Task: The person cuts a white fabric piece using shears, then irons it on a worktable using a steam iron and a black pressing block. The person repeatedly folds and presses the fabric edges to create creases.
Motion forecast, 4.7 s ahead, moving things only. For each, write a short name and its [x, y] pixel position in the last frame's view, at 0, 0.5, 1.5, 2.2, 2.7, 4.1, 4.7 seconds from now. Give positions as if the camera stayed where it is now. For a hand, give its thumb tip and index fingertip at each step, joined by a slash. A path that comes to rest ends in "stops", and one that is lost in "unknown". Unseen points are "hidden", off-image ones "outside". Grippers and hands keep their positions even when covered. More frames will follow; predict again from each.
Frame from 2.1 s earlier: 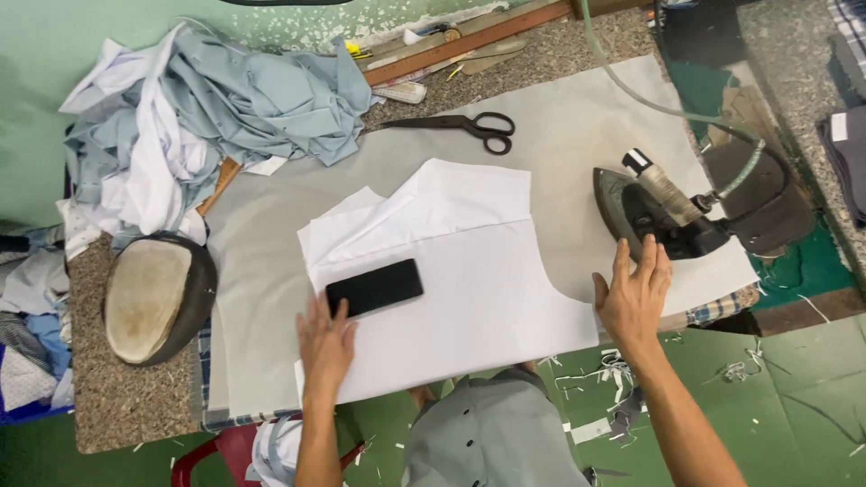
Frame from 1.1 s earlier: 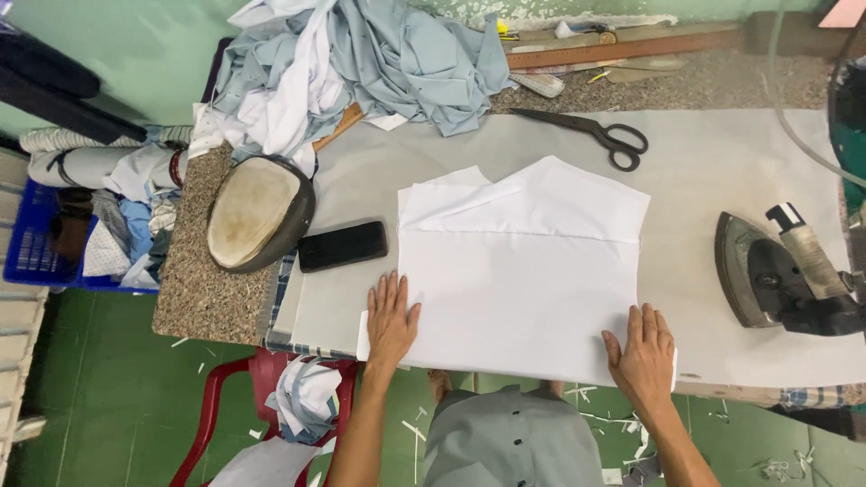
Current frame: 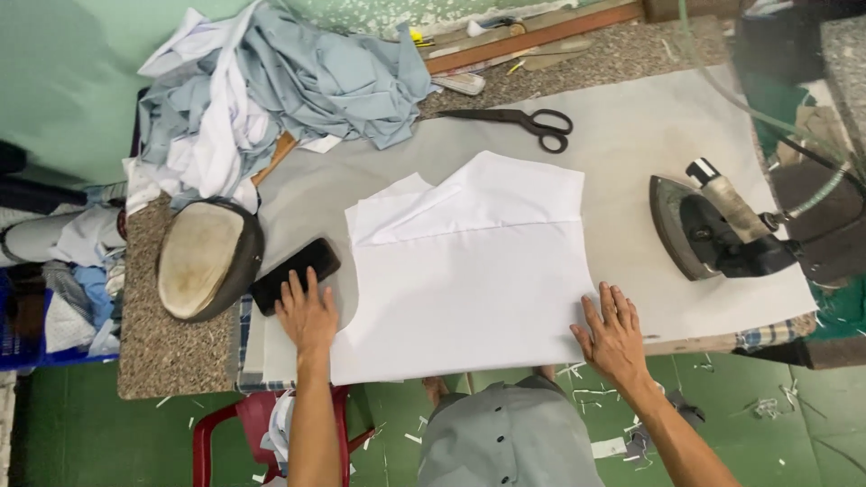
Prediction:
white fabric shirt panel: [471, 275] [467, 276] [484, 291] [478, 295] [478, 294] [481, 293] [468, 301]
left hand: [327, 290]/[309, 271] [357, 297]/[329, 271] [398, 275]/[391, 261] [401, 360]/[396, 358] [355, 301]/[354, 297] [399, 318]/[376, 293] [403, 344]/[383, 317]
right hand: [571, 325]/[584, 299] [523, 304]/[528, 273] [605, 331]/[618, 303] [590, 323]/[604, 301] [577, 275]/[588, 253] [587, 302]/[600, 273] [572, 329]/[579, 297]

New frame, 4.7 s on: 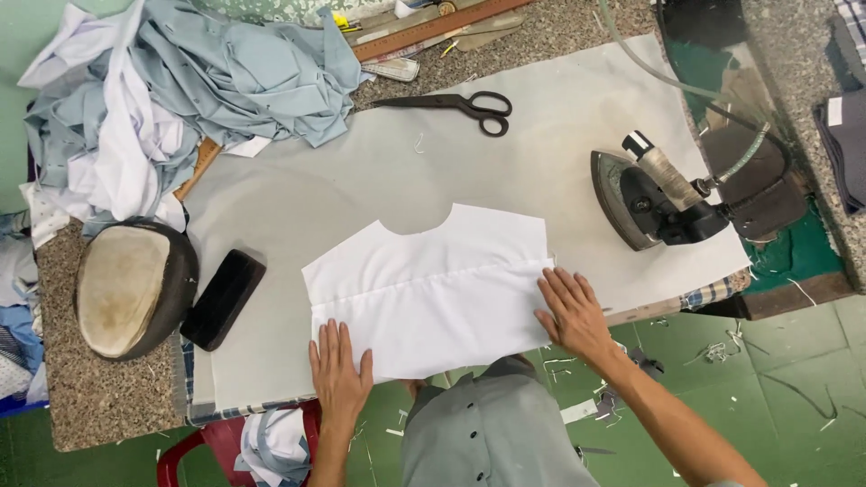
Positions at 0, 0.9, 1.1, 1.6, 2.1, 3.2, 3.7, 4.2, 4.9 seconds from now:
black rectangular pressing block: [223, 299] [223, 299] [223, 299] [223, 299] [223, 299] [223, 299] [270, 216] [286, 186] [286, 186]
steam iron: [652, 198] [652, 198] [648, 195] [643, 222] [525, 262] [418, 274] [415, 270] [414, 273] [438, 276]
left hand: [367, 350]/[342, 324] [415, 274]/[394, 242] [478, 272]/[447, 250] [478, 326]/[469, 313] [361, 316]/[338, 298] [356, 316]/[331, 299] [324, 227]/[290, 214] [227, 299]/[229, 287] [428, 384]/[425, 375]
right hand: [534, 311]/[539, 279] [705, 225]/[686, 197] [661, 198]/[662, 164] [631, 213]/[617, 180] [511, 276]/[497, 247] [406, 296]/[417, 273] [394, 299]/[408, 275] [389, 296]/[388, 274] [406, 291]/[393, 267]

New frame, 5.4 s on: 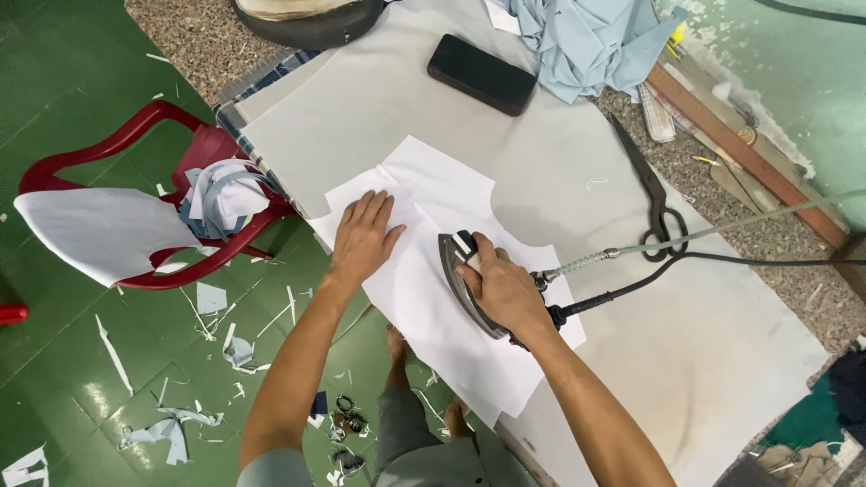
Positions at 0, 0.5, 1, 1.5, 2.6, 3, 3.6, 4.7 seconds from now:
black rectangular pressing block: [482, 74] [482, 74] [482, 74] [482, 74] [283, 188] [456, 332] [491, 302] [465, 255]
steam iron: [487, 284] [491, 272] [454, 228] [421, 190] [412, 183] [417, 207] [414, 198] [383, 157]
left hand: [402, 224]/[392, 200] [393, 202]/[393, 180] [378, 191]/[382, 162] [406, 96]/[415, 69] [297, 220]/[282, 191] [459, 367]/[458, 312] [503, 321]/[524, 300] [488, 295]/[502, 253]
right hand: [466, 268]/[478, 238] [459, 267]/[486, 261] [422, 222]/[451, 215] [388, 184]/[417, 175] [387, 176]/[397, 155] [384, 193]/[405, 176] [382, 193]/[408, 180] [351, 143]/[381, 130]

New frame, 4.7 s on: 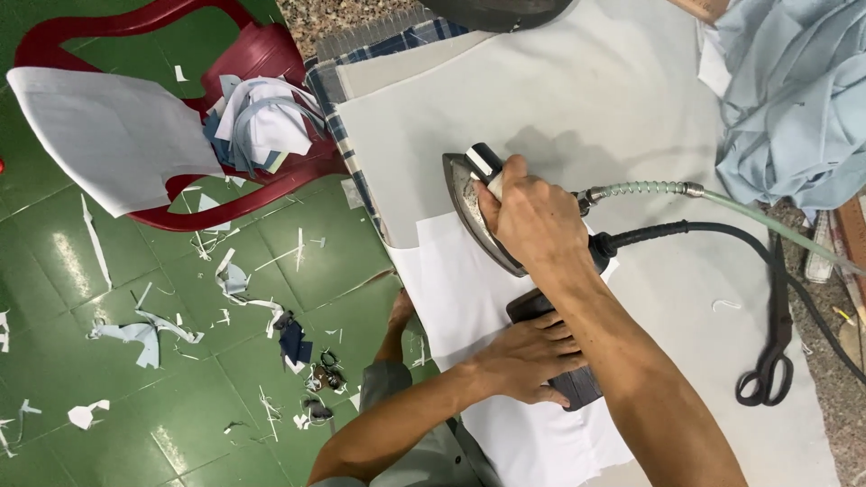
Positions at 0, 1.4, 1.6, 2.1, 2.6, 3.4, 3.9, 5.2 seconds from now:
black rectangular pressing block: [558, 349] [551, 349] [536, 340] [381, 323] [469, 214] stops
steam iron: [511, 216] [488, 180] [486, 175] [510, 228] [569, 363] [575, 380] [589, 417] [581, 411]
left hand: [571, 405]/[596, 356] [543, 365]/[580, 360] [555, 368]/[552, 389] [376, 347]/[384, 301] [476, 244]/[494, 205] outside/[587, 471] outside/[595, 476] outside/[595, 486]
right hand: [478, 184]/[520, 181] [456, 148]/[498, 143] [450, 138]/[488, 139] [479, 185]/[513, 190] [536, 343]/[562, 343] [545, 355]/[568, 355] [559, 393]/[584, 392] [557, 378]/[587, 389]

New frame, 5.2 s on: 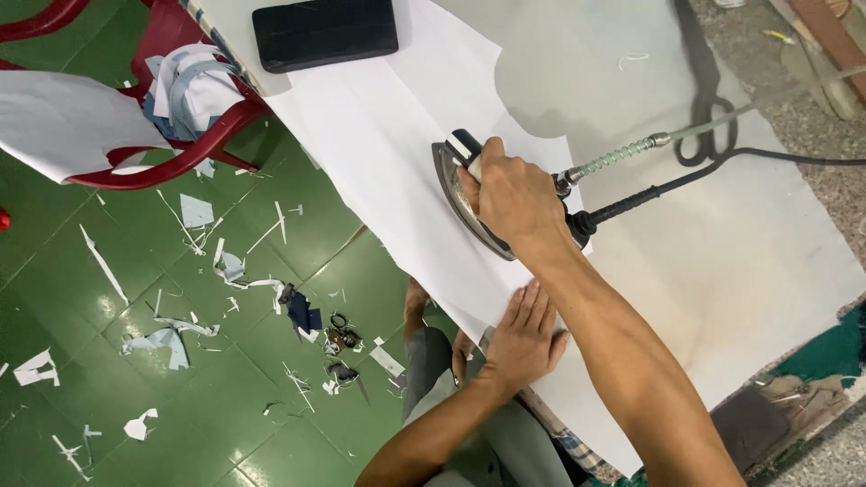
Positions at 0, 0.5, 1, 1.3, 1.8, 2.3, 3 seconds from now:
black rectangular pressing block: [325, 31] [325, 31] [325, 31] [325, 31] [325, 31] [334, 19] [437, 120]
steam iron: [498, 199] [541, 258] [536, 261] [533, 259] [545, 245] [455, 134] [497, 204]
left hand: [569, 330]/[553, 294] [455, 381]/[459, 364] [306, 375]/[307, 356] [246, 324]/[244, 304] [347, 91]/[353, 45] [346, 53]/[368, 3] [412, 146]/[454, 137]
right hand: [462, 169]/[497, 173] [510, 226]/[542, 232] [506, 234]/[548, 229] [507, 234]/[549, 235] [507, 235]/[541, 232] [414, 99]/[438, 115] [522, 172]/[523, 206]

